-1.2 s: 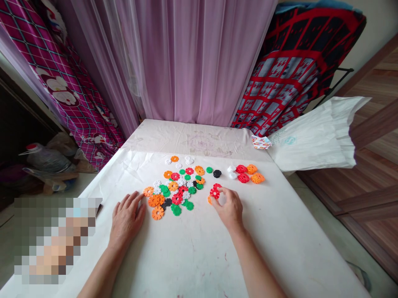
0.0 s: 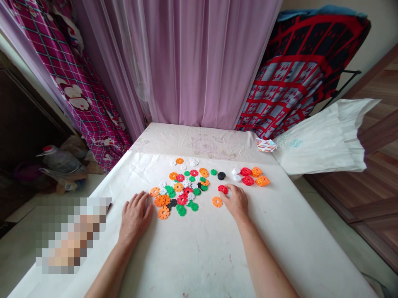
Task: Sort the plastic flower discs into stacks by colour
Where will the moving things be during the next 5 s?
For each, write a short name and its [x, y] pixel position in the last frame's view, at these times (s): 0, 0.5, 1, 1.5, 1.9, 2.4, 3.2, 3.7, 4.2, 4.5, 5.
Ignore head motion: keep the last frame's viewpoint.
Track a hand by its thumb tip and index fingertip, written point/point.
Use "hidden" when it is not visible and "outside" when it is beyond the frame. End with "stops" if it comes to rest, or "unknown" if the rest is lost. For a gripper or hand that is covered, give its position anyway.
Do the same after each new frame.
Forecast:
orange flower disc: [165, 200] [183, 194] [181, 192] [181, 191] [182, 190] [180, 193] [220, 198] [219, 202] [217, 203] [217, 203] hidden
orange flower disc: [164, 213] [164, 213] [164, 213] [164, 213] [164, 213] [164, 213] [164, 213] [164, 213] [164, 213] [179, 205] [203, 200]
left hand: [148, 204]/[148, 194] [189, 198]/[181, 183] [147, 198]/[149, 191] [148, 197]/[150, 190] stops
right hand: [223, 191]/[224, 188] [225, 188]/[225, 187] [187, 198]/[185, 191] [183, 194]/[180, 188] [181, 194]/[180, 185] [181, 192]/[181, 184] [218, 199]/[219, 194] [218, 204]/[217, 199] [207, 204]/[207, 201] [176, 211]/[180, 206] [202, 201]/[202, 198]

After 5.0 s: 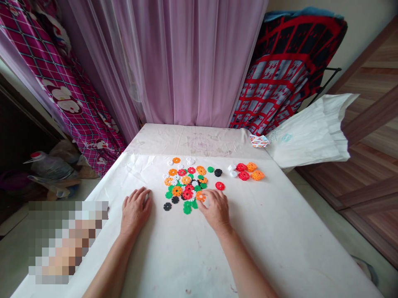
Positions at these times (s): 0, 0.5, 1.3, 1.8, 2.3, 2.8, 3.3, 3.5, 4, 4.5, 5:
orange flower disc: [201, 197] [215, 197] [216, 197] hidden hidden hidden hidden hidden hidden hidden hidden
orange flower disc: [177, 191] [177, 191] [177, 191] [193, 187] [217, 196] [214, 196] [214, 196] [214, 196] [214, 196] hidden hidden
orange flower disc: [203, 180] [203, 180] [203, 180] [203, 180] [203, 180] [203, 180] [203, 180] [206, 180] [219, 195] [216, 197] [215, 197]
left hand: [148, 197]/[149, 191] [148, 197]/[149, 191] [148, 197]/[149, 191] [148, 197]/[149, 191] [148, 197]/[149, 191] [180, 213]/[178, 193] [179, 196]/[179, 184] [178, 194]/[179, 184] [173, 191]/[173, 183] stops
right hand: [200, 198]/[201, 195] [215, 198]/[215, 196] [177, 194]/[175, 188] [193, 190]/[194, 183] [216, 199]/[216, 193] [216, 197]/[214, 191] [200, 181]/[203, 175] [205, 183]/[207, 175] [221, 201]/[218, 190] [218, 201]/[216, 192] [217, 199]/[216, 191]

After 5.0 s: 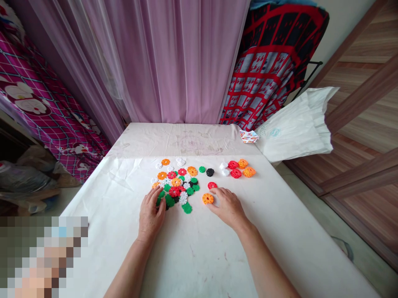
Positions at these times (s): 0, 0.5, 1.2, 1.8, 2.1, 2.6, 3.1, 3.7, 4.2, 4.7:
orange flower disc: [193, 171] [190, 171] [203, 183] [208, 197] [206, 199] [206, 199] [206, 199] hidden hidden hidden
orange flower disc: hidden hidden [189, 171] [189, 171] [189, 171] [187, 170] [201, 177] [209, 198] stops
left hand: [162, 198]/[163, 188] [156, 197]/[160, 188] [153, 198]/[155, 189] [135, 205]/[135, 197] stops
right hand: [211, 201]/[209, 193] [190, 175]/[192, 172] [203, 186]/[202, 178] [209, 201]/[208, 194] [207, 188]/[208, 186] [187, 173]/[189, 169] [200, 181]/[200, 175] [209, 202]/[206, 193] [206, 204]/[204, 197] [208, 203]/[205, 197]

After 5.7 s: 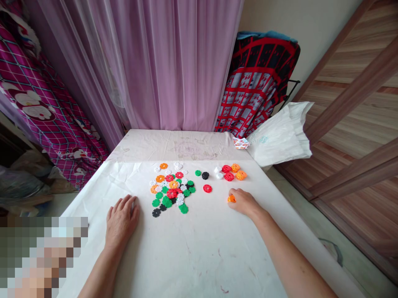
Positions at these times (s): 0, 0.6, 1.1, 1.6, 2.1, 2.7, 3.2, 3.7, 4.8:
orange flower disc: [231, 198] [244, 185] stops
left hand: [135, 205]/[134, 198] [134, 204]/[134, 197] [134, 205]/[134, 198] [135, 204]/[134, 198] [135, 204]/[134, 198] [136, 204]/[136, 197] [138, 197]/[141, 190] [145, 190]/[145, 183] [146, 191]/[147, 185]
right hand: [232, 203]/[230, 198] [242, 188]/[243, 183] [254, 199]/[248, 195] [250, 194]/[244, 191] [241, 196]/[235, 193] [197, 211]/[193, 212] [186, 211]/[186, 207] [186, 212]/[185, 209] [206, 177]/[209, 169]

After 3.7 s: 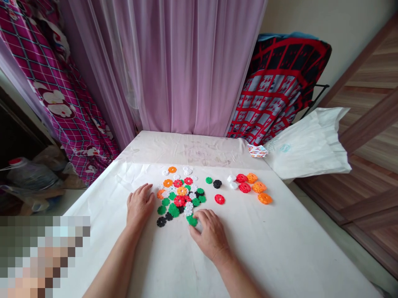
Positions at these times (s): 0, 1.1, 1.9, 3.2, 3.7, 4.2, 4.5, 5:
green flower disc: [201, 191] [201, 191] [201, 191] [204, 181] [209, 180] [208, 180] [208, 180] hidden
green flower disc: [203, 199] [203, 199] [203, 199] [203, 199] [203, 199] [203, 199] [203, 198] [209, 179]
right hand: [194, 224]/[193, 221] [217, 185]/[221, 176] [228, 192]/[221, 192] [204, 185]/[204, 181] [210, 181]/[210, 178] [210, 185]/[209, 184] [205, 202]/[204, 197] [212, 181]/[212, 178]

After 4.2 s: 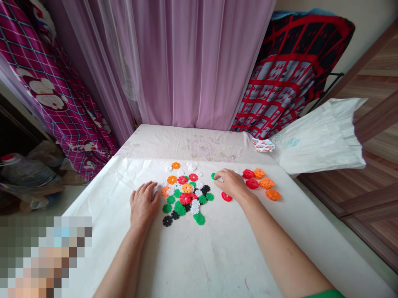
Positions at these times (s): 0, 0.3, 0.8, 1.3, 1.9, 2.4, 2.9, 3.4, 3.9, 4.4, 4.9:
green flower disc: [210, 196] [210, 195] [215, 175] [215, 175] [215, 176] hidden hidden hidden hidden hidden hidden
green flower disc: [203, 199] [203, 199] [203, 199] [203, 199] [203, 198] [215, 174] [215, 175] [215, 175] [215, 175] hidden hidden
green flower disc: [200, 219] [200, 219] [200, 219] [200, 219] [200, 219] [200, 219] [200, 219] [201, 217] [218, 185] [215, 174] [215, 175]
right hand: [216, 181]/[214, 180] [212, 199]/[210, 193] [218, 177]/[217, 174] [216, 176]/[216, 174] [204, 202]/[202, 198] [218, 176]/[217, 173] [217, 177]/[216, 174] [203, 221]/[203, 217] [218, 188]/[218, 184] [216, 175]/[216, 173] [206, 210]/[207, 209]

